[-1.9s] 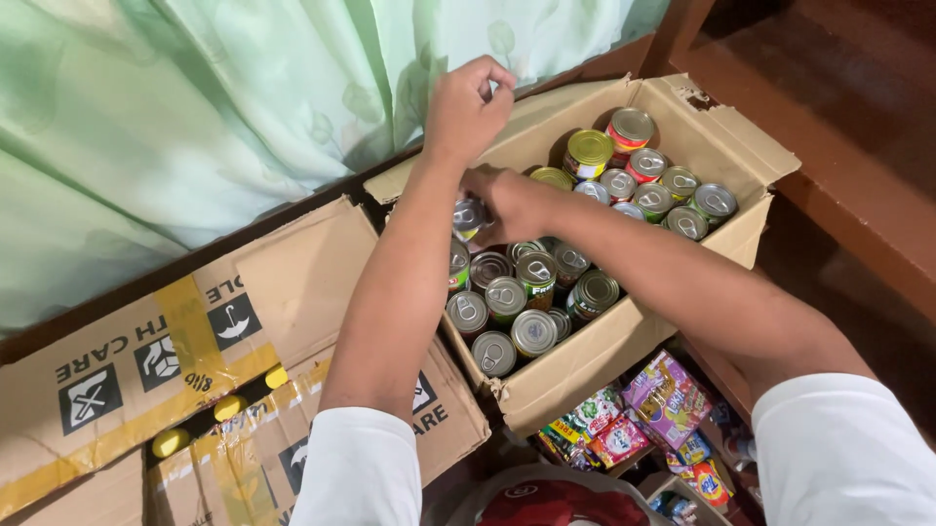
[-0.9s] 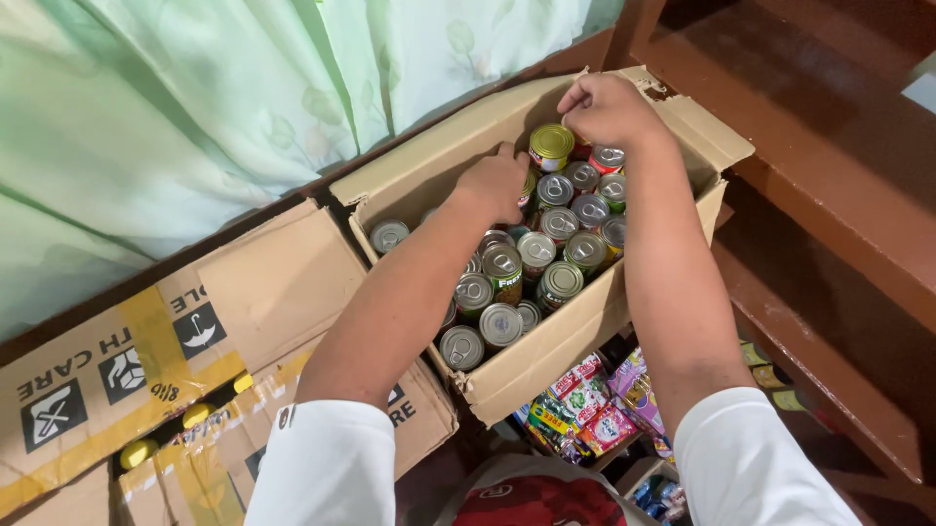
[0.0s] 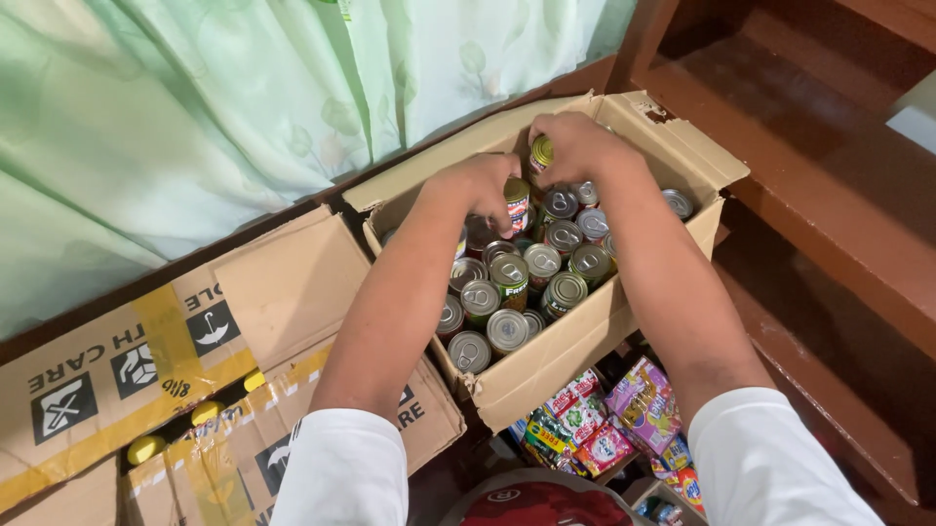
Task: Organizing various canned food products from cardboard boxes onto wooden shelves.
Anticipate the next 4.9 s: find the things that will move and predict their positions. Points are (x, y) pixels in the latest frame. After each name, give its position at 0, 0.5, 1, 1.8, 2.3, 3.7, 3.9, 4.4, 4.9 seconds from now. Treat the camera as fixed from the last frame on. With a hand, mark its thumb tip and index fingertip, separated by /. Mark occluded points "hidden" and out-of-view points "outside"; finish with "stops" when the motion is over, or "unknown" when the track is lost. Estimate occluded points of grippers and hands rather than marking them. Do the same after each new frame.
pair of yellow and blue Reno cans: (543, 153) (567, 131) (572, 107) (560, 84) (548, 86) stops
pair of yellow and blue Reno cans: (515, 203) (529, 188) (522, 157) (530, 140) stops
left hand: (501, 235)/(515, 179) (523, 216)/(523, 143) (520, 167)/(516, 114) (534, 127)/(539, 108) (546, 144)/(544, 104) (546, 148)/(528, 91) (547, 148)/(530, 88) (550, 147)/(543, 81) (551, 151)/(546, 83)
right hand: (547, 187)/(540, 145) (571, 165)/(559, 105) (571, 128)/(563, 58) (565, 108)/(582, 59) (556, 107)/(570, 56) (545, 119)/(560, 55) (542, 119)/(558, 54) (552, 89)/(564, 54) (598, 64)/(598, 32)

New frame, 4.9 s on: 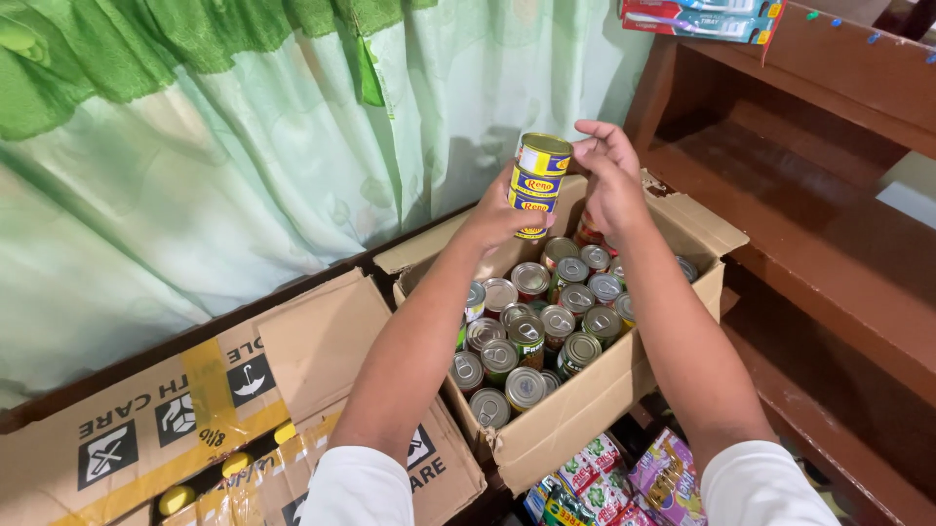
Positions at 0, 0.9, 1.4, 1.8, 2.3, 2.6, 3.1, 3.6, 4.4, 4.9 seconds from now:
pair of yellow and blue Reno cans: (540, 165) (534, 163) (534, 159) (531, 158) (533, 158) (527, 155) (529, 156) (528, 154) (682, 138) outside
pair of yellow and blue Reno cans: (531, 215) (527, 213) (525, 208) (523, 208) (525, 209) (521, 207) (523, 209) (521, 207) (664, 207) (934, 360)
left hand: (551, 218)/(543, 163) (547, 216)/(537, 168) (545, 211)/(529, 168) (544, 211)/(529, 168) (543, 210)/(531, 169) (541, 209)/(530, 168) (508, 172)/(534, 163) (496, 154)/(534, 163) (637, 135)/(673, 128) (916, 286)/outside
right hand: (585, 147)/(583, 123) (545, 166)/(548, 135) (538, 176)/(537, 155) (537, 176)/(533, 156) (537, 175)/(534, 156) (549, 166)/(541, 154) (540, 163)/(528, 158) (537, 163)/(529, 158) (713, 148)/(686, 139) outside

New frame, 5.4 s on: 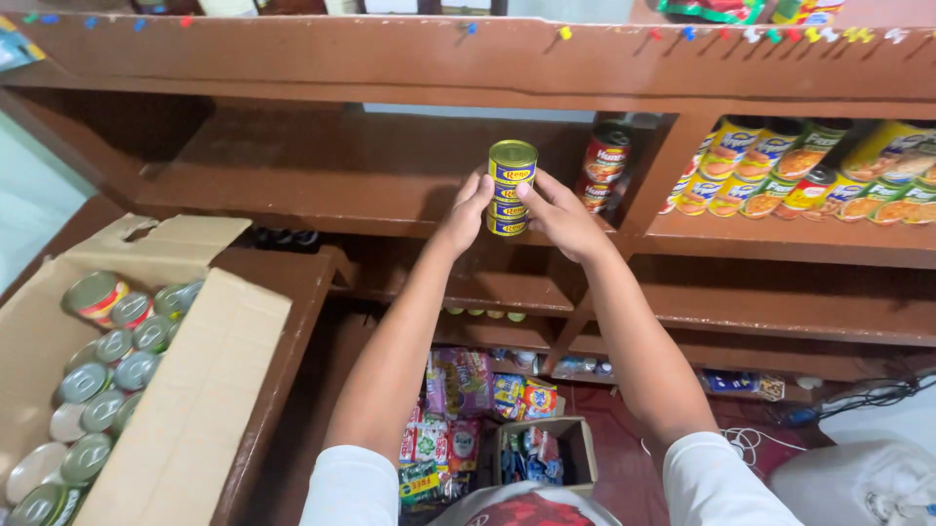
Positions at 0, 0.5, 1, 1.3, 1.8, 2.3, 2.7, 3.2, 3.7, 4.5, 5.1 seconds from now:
pair of yellow and blue Reno cans: (512, 171) (523, 166) (522, 162) (523, 162) (524, 162) (524, 162) (523, 161) (522, 161) (523, 158) (517, 158) (562, 144)
pair of yellow and blue Reno cans: (507, 219) (519, 208) (520, 201) (521, 201) (522, 200) (523, 200) (521, 198) (520, 197) (521, 194) (520, 194) (560, 179)
left hand: (484, 176)/(498, 160) (500, 171)/(511, 161) (501, 190)/(505, 159) (510, 203)/(508, 166) (517, 197)/(513, 170) (530, 219)/(509, 162) (526, 213)/(510, 167) (526, 211)/(512, 170) (526, 211)/(511, 174) (521, 209)/(497, 178) (559, 198)/(528, 157)
right hand: (520, 185)/(509, 167) (527, 179)/(521, 156) (530, 191)/(529, 168) (531, 201)/(530, 168) (529, 202)/(529, 170) (530, 200)/(530, 171) (533, 198)/(535, 164) (536, 185)/(530, 166) (537, 184)/(530, 166) (566, 241)/(575, 207) (560, 240)/(573, 194)

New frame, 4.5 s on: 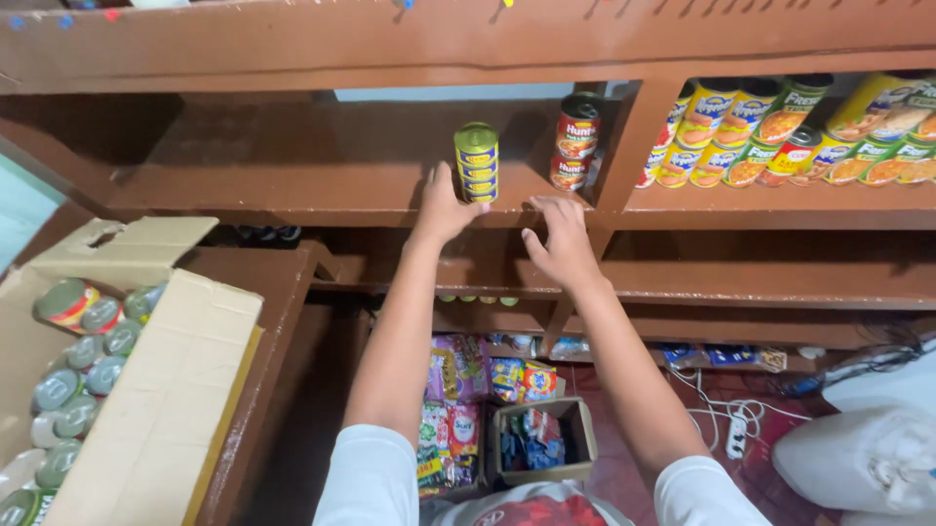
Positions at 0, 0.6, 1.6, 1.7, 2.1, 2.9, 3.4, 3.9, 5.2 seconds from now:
pair of yellow and blue Reno cans: (475, 149) (522, 132) (531, 123) stops
pair of yellow and blue Reno cans: (480, 187) (521, 169) (528, 162) stops
left hand: (483, 202)/(456, 171) (523, 189)/(489, 146) (521, 178)/(510, 162) (521, 178)/(511, 163) (522, 178)/(512, 159) (522, 178)/(512, 158) (523, 179)/(512, 160) (521, 180)/(511, 160) (513, 185)/(504, 158)
right hand: (528, 236)/(535, 200) (523, 234)/(535, 186) (525, 236)/(538, 181) stops

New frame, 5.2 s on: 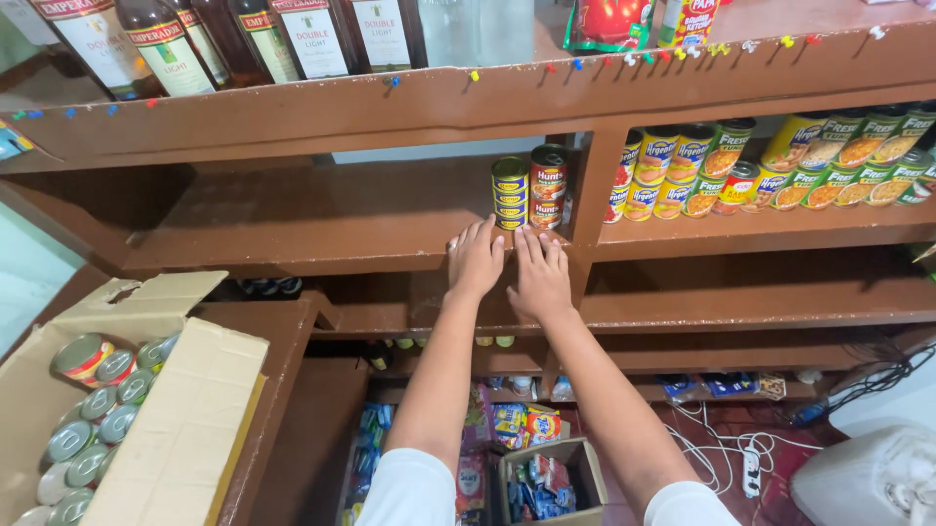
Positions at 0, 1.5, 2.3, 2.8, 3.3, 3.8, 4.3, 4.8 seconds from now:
pair of red and yellow cans: (83, 359) (83, 359) (71, 357) (41, 354) outside outside outside (31, 313)
left hand: (500, 238)/(491, 215) outside (19, 353)/(82, 355) outside/(47, 358) outside (36, 399)/(54, 377) (70, 385)/(64, 379) (58, 385)/(57, 368)
right hand: (512, 290)/(522, 230) outside outside/(45, 334) outside/(22, 336) outside outside outside (11, 327)/(4, 285)

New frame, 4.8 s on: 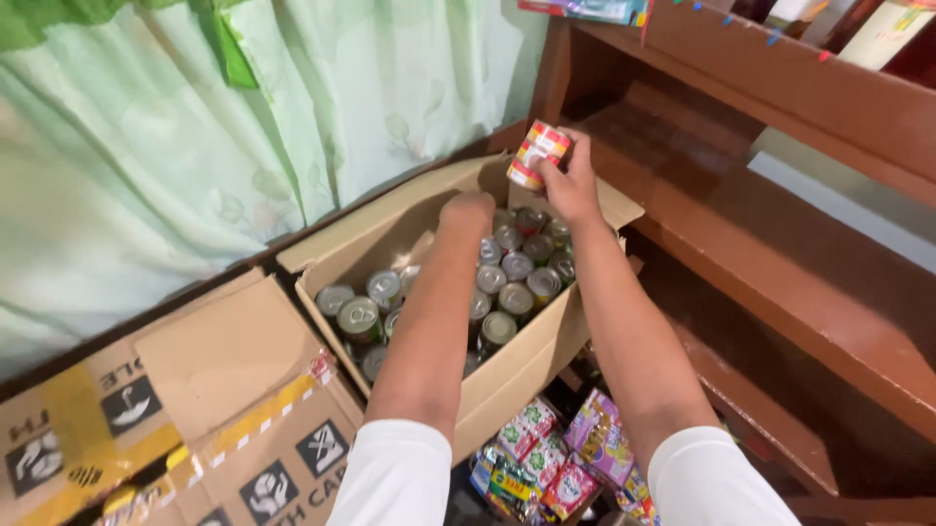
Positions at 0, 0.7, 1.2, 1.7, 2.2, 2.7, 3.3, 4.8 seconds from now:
pair of red and yellow cans: (538, 155) (527, 166) (540, 158) (540, 156) (513, 157) (498, 158) stops
left hand: (493, 209)/(497, 196) (476, 219)/(484, 192) (494, 229)/(488, 193) (531, 203)/(520, 179) (518, 222)/(491, 211) (496, 214)/(494, 202) (509, 239)/(494, 204) (516, 215)/(499, 188)
right hand: (536, 160)/(558, 129) (525, 170)/(545, 134) (529, 167)/(546, 149) (531, 161)/(541, 144) (494, 167)/(516, 156) (518, 167)/(514, 166) (507, 183)/(500, 162) (513, 171)/(506, 155)

